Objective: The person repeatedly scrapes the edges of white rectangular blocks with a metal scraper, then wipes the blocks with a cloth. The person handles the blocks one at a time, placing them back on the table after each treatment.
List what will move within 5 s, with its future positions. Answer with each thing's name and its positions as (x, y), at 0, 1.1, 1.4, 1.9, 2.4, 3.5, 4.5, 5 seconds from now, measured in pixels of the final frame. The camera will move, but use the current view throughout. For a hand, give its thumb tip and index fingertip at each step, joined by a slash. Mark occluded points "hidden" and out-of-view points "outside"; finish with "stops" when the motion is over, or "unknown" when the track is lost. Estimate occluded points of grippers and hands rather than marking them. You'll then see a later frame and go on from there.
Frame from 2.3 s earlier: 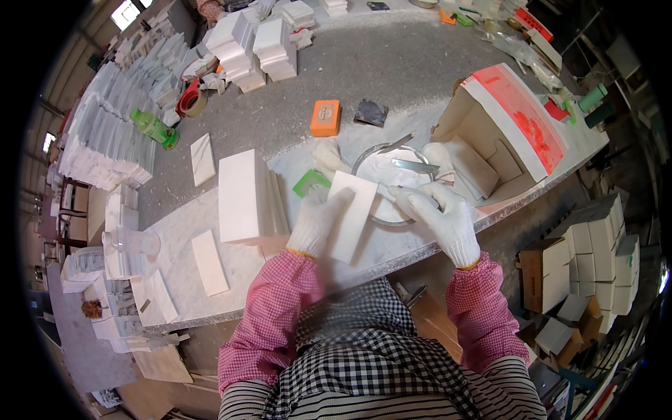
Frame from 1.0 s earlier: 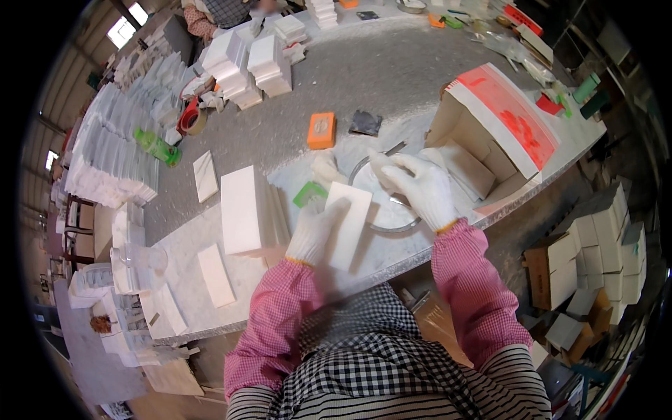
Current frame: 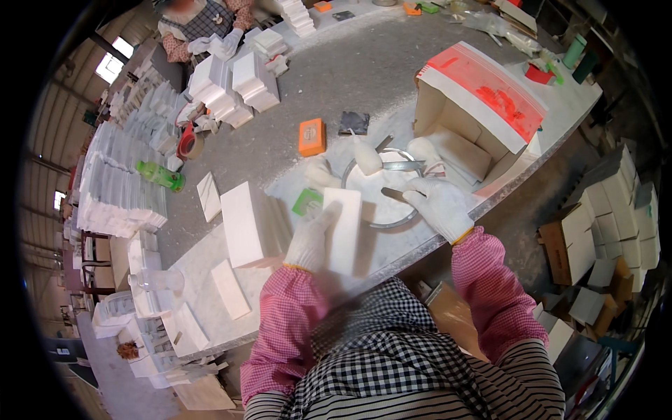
small translucent squeeze bottle: (366, 157) (366, 157) (366, 157) (366, 157) (363, 155) (386, 196) (387, 201) (379, 171)
right hand: (408, 196)/(410, 195) (406, 194)/(399, 191) (405, 194)/(399, 190) (414, 192)/(413, 188) (365, 157)/(367, 139) (393, 200)/(392, 189) (394, 203)/(396, 199) (385, 170)/(386, 167)

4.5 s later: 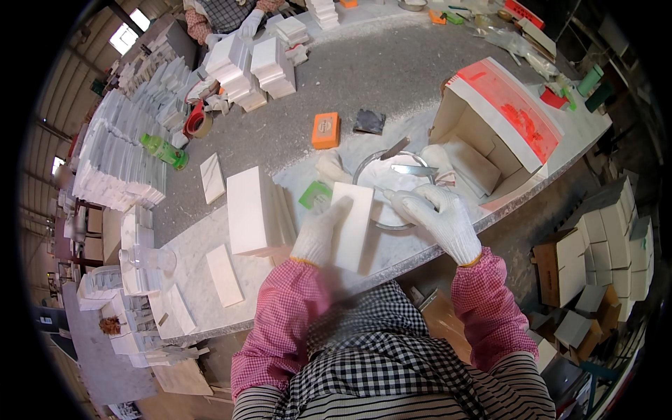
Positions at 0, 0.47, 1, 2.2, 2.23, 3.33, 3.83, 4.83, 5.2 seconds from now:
white rectangular block: (349, 226) (346, 226) (335, 216) (337, 246) (337, 250) (324, 265) stops
flat metal scraper: hidden (409, 200) (409, 200) hidden hidden (350, 255) stops
small translucent squeeze bottle: (400, 203) (395, 172) (383, 156) stops
left hand: (344, 199)/(349, 202) (342, 199)/(348, 201) (335, 194)/(331, 195) (340, 234)/(331, 234) (341, 237)/(333, 237) (335, 272)/(317, 244) (345, 278)/(336, 241) stops
right hand: (407, 206)/(408, 202) (401, 172)/(402, 170) (407, 169)/(410, 158) (435, 205)/(441, 203) (435, 206)/(440, 204) (371, 266)/(368, 257) (366, 260)/(363, 257) stops

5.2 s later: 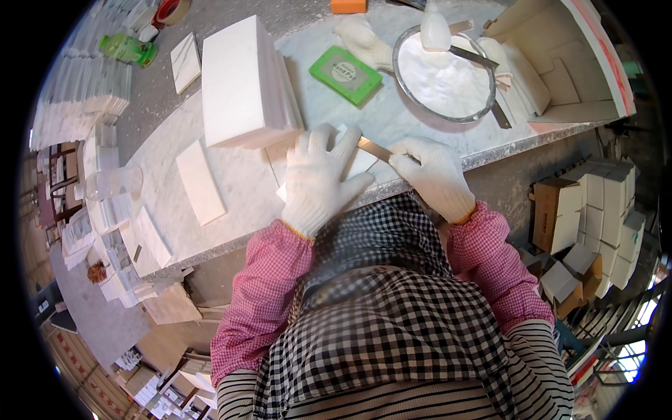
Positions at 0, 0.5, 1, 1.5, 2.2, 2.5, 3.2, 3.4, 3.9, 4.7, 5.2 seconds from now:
right hand: (398, 157)/(398, 154) (391, 160)/(389, 159) (395, 155)/(392, 152) (406, 166)/(404, 165) (396, 167)/(397, 163) (396, 166)/(398, 165) (393, 166)/(398, 164) (392, 166)/(398, 164) (392, 167)/(393, 165) (388, 166)/(392, 164) (386, 163)/(391, 162)

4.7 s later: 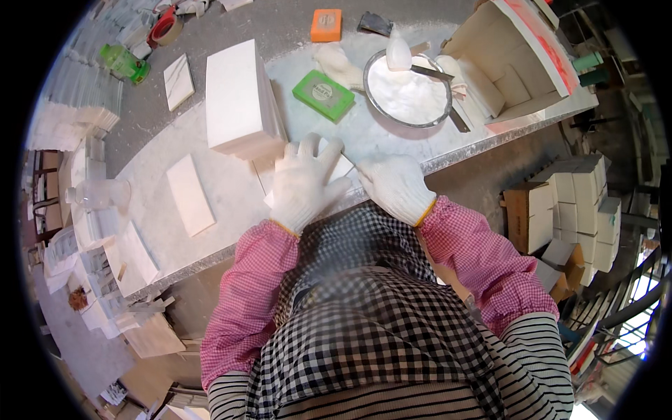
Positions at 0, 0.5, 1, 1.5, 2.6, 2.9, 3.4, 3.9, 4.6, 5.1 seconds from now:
white rectangular block: (320, 173) (320, 174) (321, 175) (320, 176) (321, 177) (321, 194) (338, 201) (340, 201) stops
flat metal scraper: (352, 164) (352, 161) (357, 157) (353, 160) (377, 152) (357, 154) (342, 152) stops
left hand: (341, 181)/(337, 145) (344, 180)/(337, 143) (343, 180)/(335, 138) (342, 181)/(338, 143) (348, 180)/(321, 155) (339, 167)/(299, 161) (329, 170)/(312, 162) (330, 170)/(320, 158) (330, 171)/(324, 158) (331, 170)/(327, 158)
right hand: (364, 174)/(367, 172) (361, 171)/(366, 170) (376, 168)/(382, 169) (366, 169)/(370, 169) (393, 168)/(394, 166) (370, 171)/(372, 172) (353, 170)/(356, 174) (354, 170)/(358, 175) (357, 179)/(360, 180) (352, 172)/(359, 176)

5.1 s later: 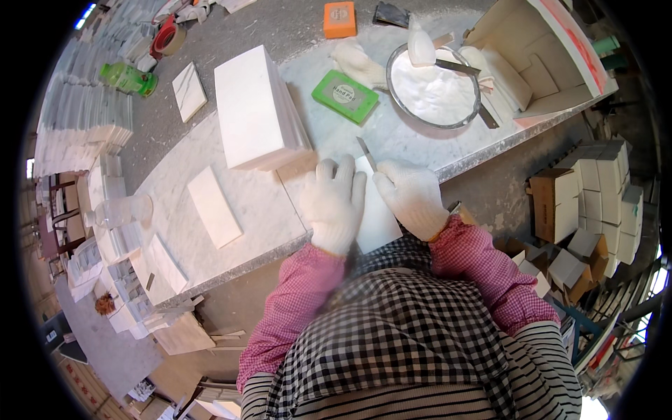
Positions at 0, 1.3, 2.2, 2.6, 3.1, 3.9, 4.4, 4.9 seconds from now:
white rectangular block: (372, 206) (371, 206) (370, 206) (369, 208) (365, 193) (334, 197) stops
flat metal scraper: (368, 155) (368, 156) (361, 147) (391, 152) (383, 144) (338, 153) (345, 156) (332, 159)
left hand: (357, 175)/(352, 162) (356, 175)/(351, 162) (359, 174)/(352, 163) (360, 174)/(349, 161) (378, 200)/(349, 163) (337, 208)/(334, 193) (337, 210)/(330, 202) (338, 209)/(330, 203)
right hand: (380, 176)/(387, 180) (381, 177)/(384, 178) (372, 169)/(379, 171) (404, 170)/(407, 173) (394, 170)/(399, 162) (361, 168)/(357, 174) (367, 173)/(359, 172) (357, 171)/(357, 169)

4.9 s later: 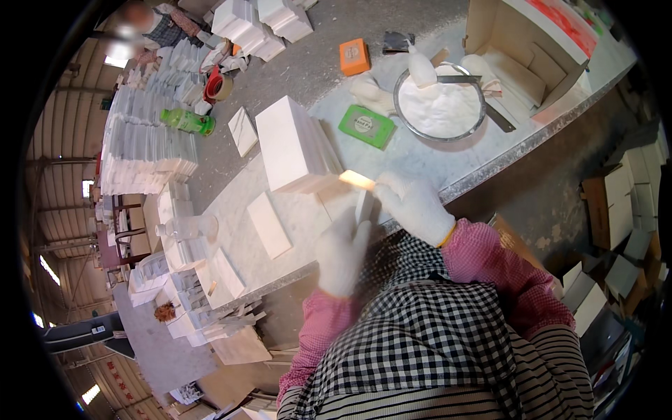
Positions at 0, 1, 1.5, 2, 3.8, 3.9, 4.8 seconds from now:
white rectangular block: (363, 215) (388, 226) (393, 227) stops
flat metal scraper: (359, 181) (391, 185) (391, 186) (389, 190) (385, 185) stops
left hand: (366, 223)/(362, 218) (374, 215)/(384, 216) (379, 214)/(387, 222) (380, 213)/(389, 225) stops
right hand: (380, 189)/(382, 187) (401, 200)/(399, 181) (402, 202)/(397, 178) (399, 203)/(393, 184) (401, 193)/(387, 180) stops

